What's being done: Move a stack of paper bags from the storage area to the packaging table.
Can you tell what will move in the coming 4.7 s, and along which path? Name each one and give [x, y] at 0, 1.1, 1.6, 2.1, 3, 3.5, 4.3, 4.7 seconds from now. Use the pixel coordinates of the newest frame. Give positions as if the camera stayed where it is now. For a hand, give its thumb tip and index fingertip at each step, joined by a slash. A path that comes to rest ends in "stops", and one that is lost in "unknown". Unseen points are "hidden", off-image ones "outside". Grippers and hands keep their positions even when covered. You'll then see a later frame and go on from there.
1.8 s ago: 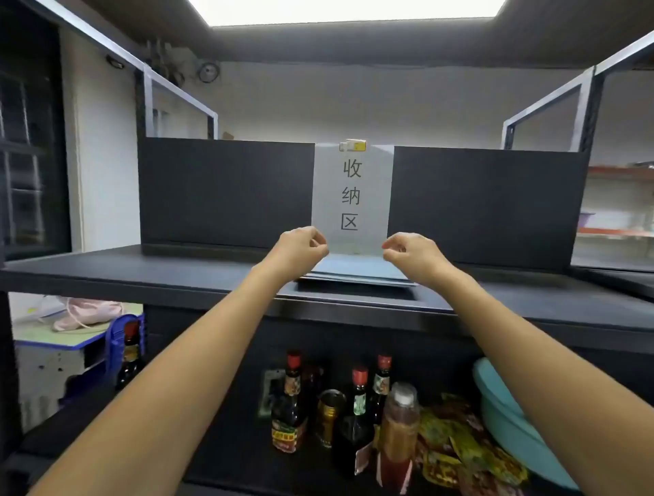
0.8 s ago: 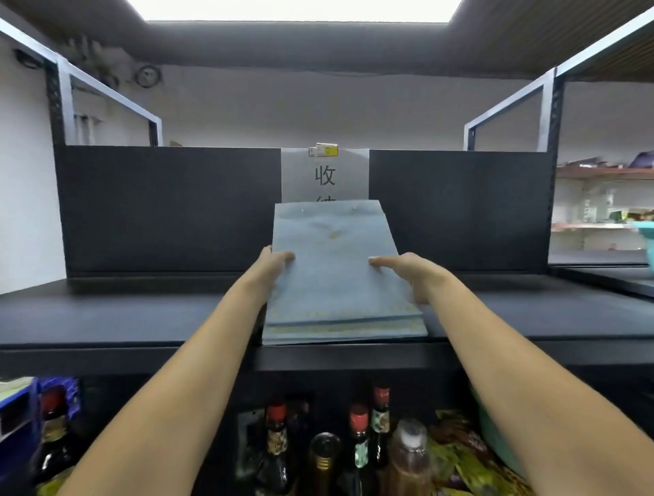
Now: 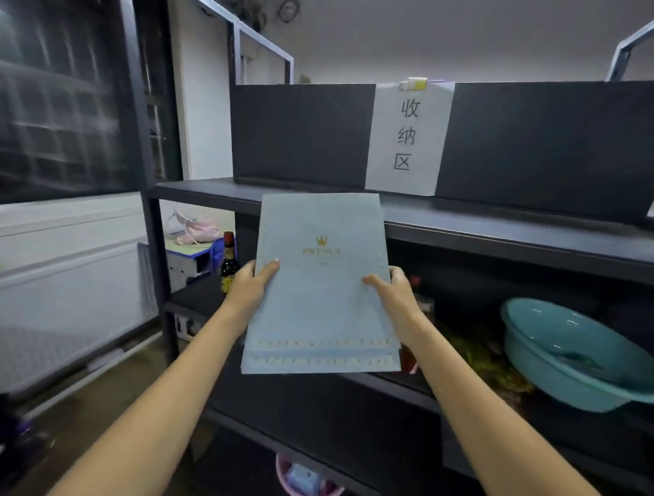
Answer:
stack of light blue paper bags: [321, 283] [191, 346] [148, 364] [100, 347] [16, 306] outside outside outside
left hand: [277, 263]/[278, 264] [124, 360]/[115, 367] [77, 388]/[83, 397] [31, 366]/[31, 374] outside outside outside outside
right hand: [360, 275]/[372, 270] [237, 319]/[236, 315] [200, 325]/[191, 328] [145, 316]/[142, 319] [59, 284]/[55, 286] [22, 271]/[16, 274] outside outside

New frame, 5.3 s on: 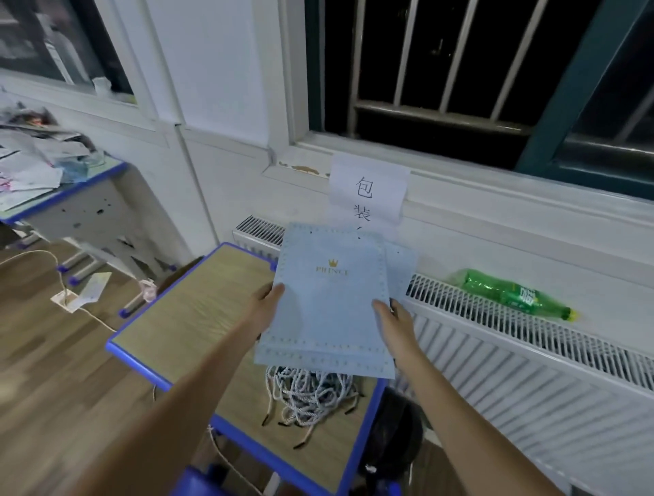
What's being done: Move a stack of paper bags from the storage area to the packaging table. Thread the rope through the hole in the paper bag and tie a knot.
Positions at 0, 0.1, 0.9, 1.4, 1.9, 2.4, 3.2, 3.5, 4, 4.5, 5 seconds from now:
stack of light blue paper bags: [329, 301] [332, 294] [374, 288] [373, 293] [319, 300] stops
light blue paper bag: hidden hidden hidden hidden [318, 238] [199, 325] [210, 347] [217, 374] [219, 375] [214, 379] [217, 381]
white rope with black tips: hidden hidden hidden hidden hidden hidden [274, 299] [312, 337] [289, 356] [257, 344] [249, 346]
left hand: [281, 286]/[288, 288] [284, 281]/[291, 285] [330, 263]/[336, 263] [340, 270]/[340, 253] [283, 236]/[282, 211] [176, 310]/[181, 304] [191, 330]/[190, 308] [194, 335]/[186, 321] [183, 342]/[195, 314] [195, 330]/[184, 328] [208, 317]/[203, 323]
right hand: [372, 300]/[371, 297] [375, 295]/[374, 291] [393, 282]/[399, 284] [388, 282]/[404, 286] [352, 266]/[360, 250] [272, 341]/[272, 336] [275, 295]/[268, 293] [308, 338]/[311, 330] [281, 330]/[283, 333] [215, 319]/[212, 320] [219, 319]/[207, 324]

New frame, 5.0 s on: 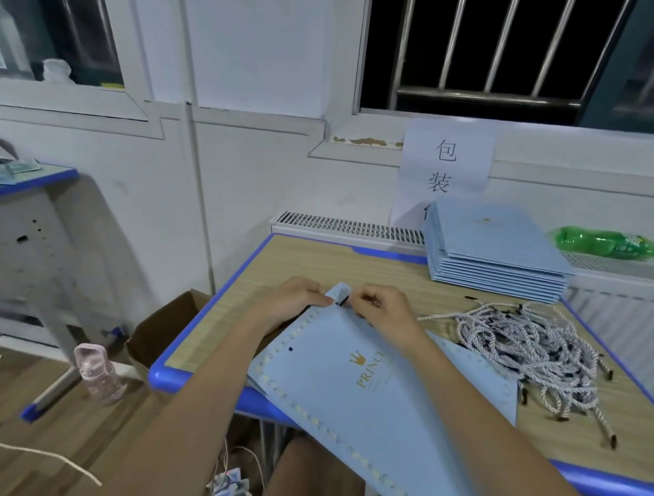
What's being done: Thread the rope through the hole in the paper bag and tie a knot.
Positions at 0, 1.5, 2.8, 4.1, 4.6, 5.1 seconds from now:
light blue paper bag: [380, 399] [383, 385] [353, 332] [377, 331] [376, 329] [372, 327]
white rope with black tips: [431, 317] [422, 316] [354, 283] [317, 294] [317, 298] [318, 305]
left hand: [331, 300]/[326, 310] [318, 305]/[322, 310] [291, 268]/[289, 296] [291, 307]/[297, 313] [285, 319]/[294, 321] [282, 302]/[286, 308]
right hand: [349, 299]/[341, 304] [347, 303]/[345, 301] [343, 300]/[340, 299] [301, 306]/[300, 314] [306, 313]/[314, 316] [302, 322]/[317, 320]

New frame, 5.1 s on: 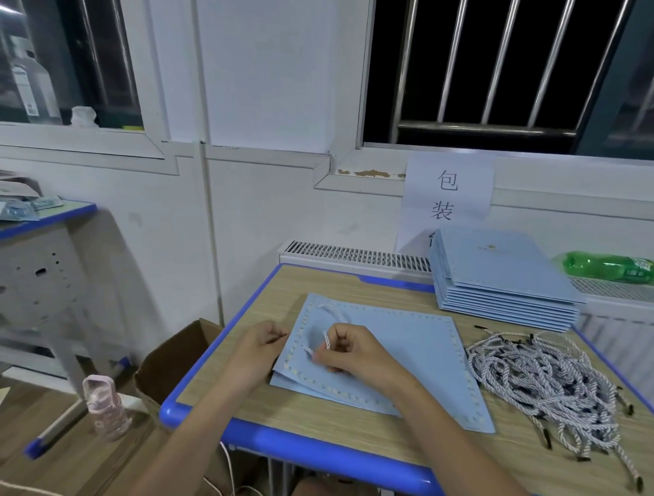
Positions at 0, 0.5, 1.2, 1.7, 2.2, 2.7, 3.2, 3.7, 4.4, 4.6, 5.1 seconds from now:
light blue paper bag: [380, 360] [392, 355] [377, 358] [359, 305] [373, 337] [382, 359] [372, 365] [380, 364] [390, 369] stops
white rope with black tips: [326, 337] [333, 312] [242, 319] [256, 340] [272, 366] [279, 388] stops
white rope with black tips: hidden hidden hidden hidden hidden hidden [365, 292] [405, 345] [410, 349] stops
left hand: [291, 335]/[295, 341] [311, 339]/[316, 330] [241, 306]/[241, 321] [295, 329]/[307, 305] [304, 276]/[311, 281] [307, 317]/[284, 341] [321, 337]/[320, 319] [297, 321]/[309, 323] [301, 329]/[300, 338] [301, 327]/[297, 338] [313, 320]/[304, 338]
right hand: [310, 356]/[325, 354] [322, 328]/[322, 323] [330, 393]/[327, 333] [399, 282]/[408, 305] [457, 277]/[454, 259] [495, 328]/[493, 331] [362, 291]/[354, 292] [315, 320]/[311, 317] [326, 324]/[318, 313] [326, 323]/[324, 326] [321, 315]/[322, 319]

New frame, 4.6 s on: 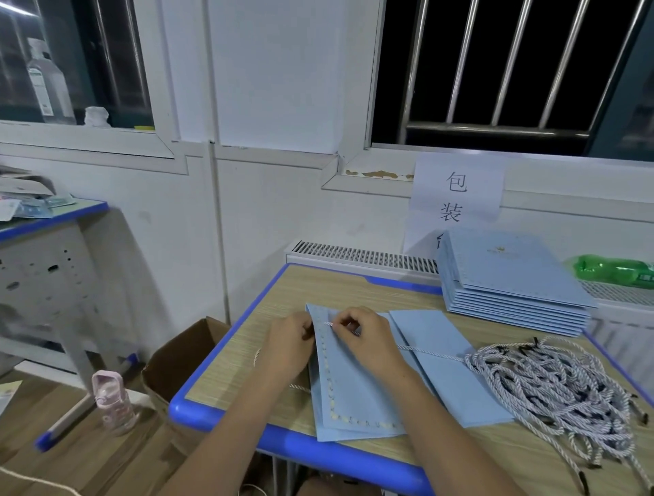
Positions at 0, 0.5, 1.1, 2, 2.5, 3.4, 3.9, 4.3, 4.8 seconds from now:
light blue paper bag: [396, 370] [392, 369] [383, 363] [385, 354] [392, 352] [392, 352] [394, 349] [394, 346] [394, 353]
white rope with black tips: [419, 350] [420, 350] [427, 306] [329, 335] [338, 332] [338, 330] [347, 332] [355, 313] [309, 311]
left hand: [309, 326]/[304, 338] [320, 320]/[312, 338] [309, 314]/[309, 324] [296, 361]/[319, 356] [317, 364]/[325, 347] [323, 357]/[326, 361] [320, 342]/[317, 364] [328, 353]/[327, 349] [337, 368]/[316, 322]
right hand: [334, 323]/[331, 326] [329, 315]/[329, 319] [466, 307]/[475, 331] [321, 346]/[314, 350] [331, 347]/[332, 345] [332, 343]/[328, 347] [333, 349]/[343, 350] [345, 321]/[342, 328] [311, 322]/[314, 333]

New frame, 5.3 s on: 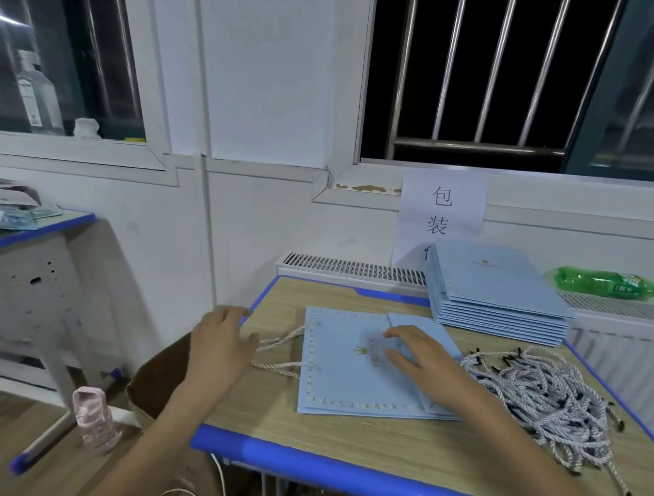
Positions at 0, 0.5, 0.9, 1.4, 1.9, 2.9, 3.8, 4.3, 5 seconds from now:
light blue paper bag: [376, 363] [378, 365] [381, 365] [363, 313] [393, 347] [370, 423] [366, 370] [360, 214] [342, 274]
white rope with black tips: [268, 367] [273, 352] [277, 342] [280, 332] [314, 192] [347, 302] [345, 293] hidden hidden
white rope with black tips: [264, 344] [270, 348] [276, 353] [285, 359] [281, 216] [348, 306] [349, 296] hidden hidden
left hand: [255, 335]/[253, 314] [324, 355]/[315, 321] [320, 364]/[316, 320] [278, 350]/[267, 363] [303, 183]/[304, 181] [346, 347]/[332, 318] [312, 356]/[307, 370] [316, 212]/[314, 208] [328, 279]/[308, 267]
right hand: [383, 348]/[379, 331] [397, 369]/[404, 335] [363, 427]/[355, 356] [385, 278]/[395, 303] [428, 251]/[441, 263] [350, 336]/[366, 315] [414, 356]/[429, 371] [411, 235]/[402, 227] [368, 286]/[383, 271]

